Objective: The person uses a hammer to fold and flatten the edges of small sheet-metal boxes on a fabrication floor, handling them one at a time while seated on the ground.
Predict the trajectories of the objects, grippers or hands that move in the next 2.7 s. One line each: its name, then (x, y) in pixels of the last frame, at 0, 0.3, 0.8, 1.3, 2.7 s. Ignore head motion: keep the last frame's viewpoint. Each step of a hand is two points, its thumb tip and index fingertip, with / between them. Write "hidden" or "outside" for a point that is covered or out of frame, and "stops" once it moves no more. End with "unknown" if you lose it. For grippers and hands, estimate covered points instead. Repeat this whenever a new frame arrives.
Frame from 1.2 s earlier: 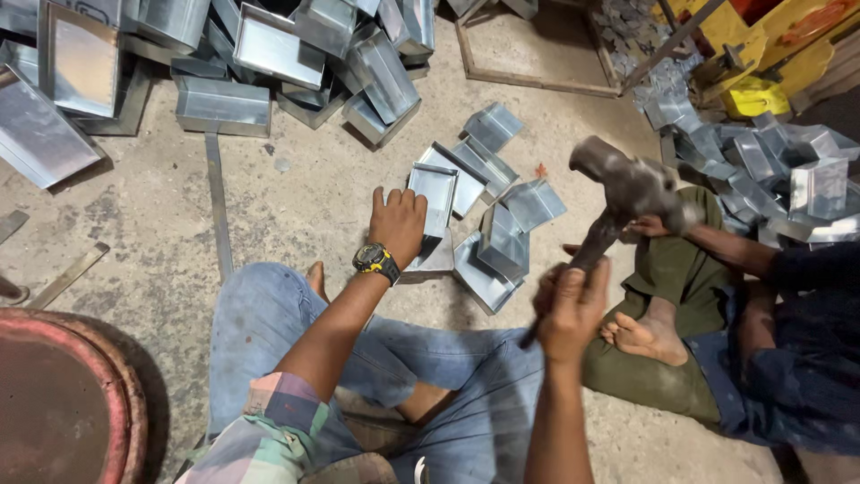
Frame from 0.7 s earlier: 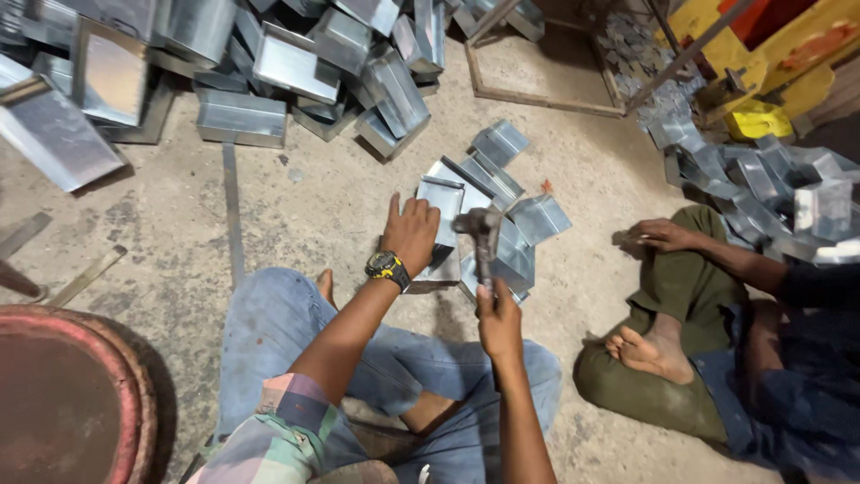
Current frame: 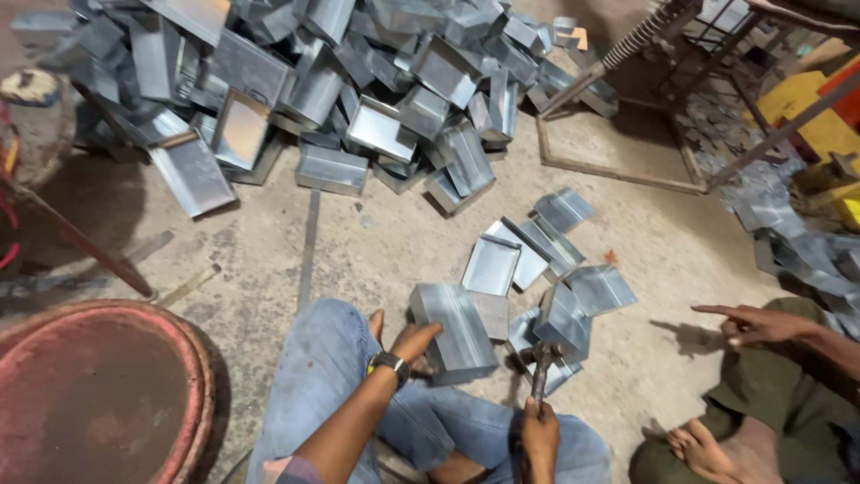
hammer: (542, 374) (536, 373) (534, 382) (520, 375) (605, 372)
folded sheet-metal box: (453, 332) (445, 127) hidden hidden hidden
shallow sheet-metal box: (490, 266) (490, 266) (490, 266) (491, 275) (479, 294)
left hand: (439, 325)/(439, 331) (412, 115)/(444, 120) (458, 251)/(454, 242) (470, 288)/(461, 284) (493, 306)/(477, 268)
right hand: (530, 398)/(526, 407) (523, 398)/(526, 404) (518, 403)/(527, 416) (505, 401)/(519, 408) (564, 386)/(565, 370)

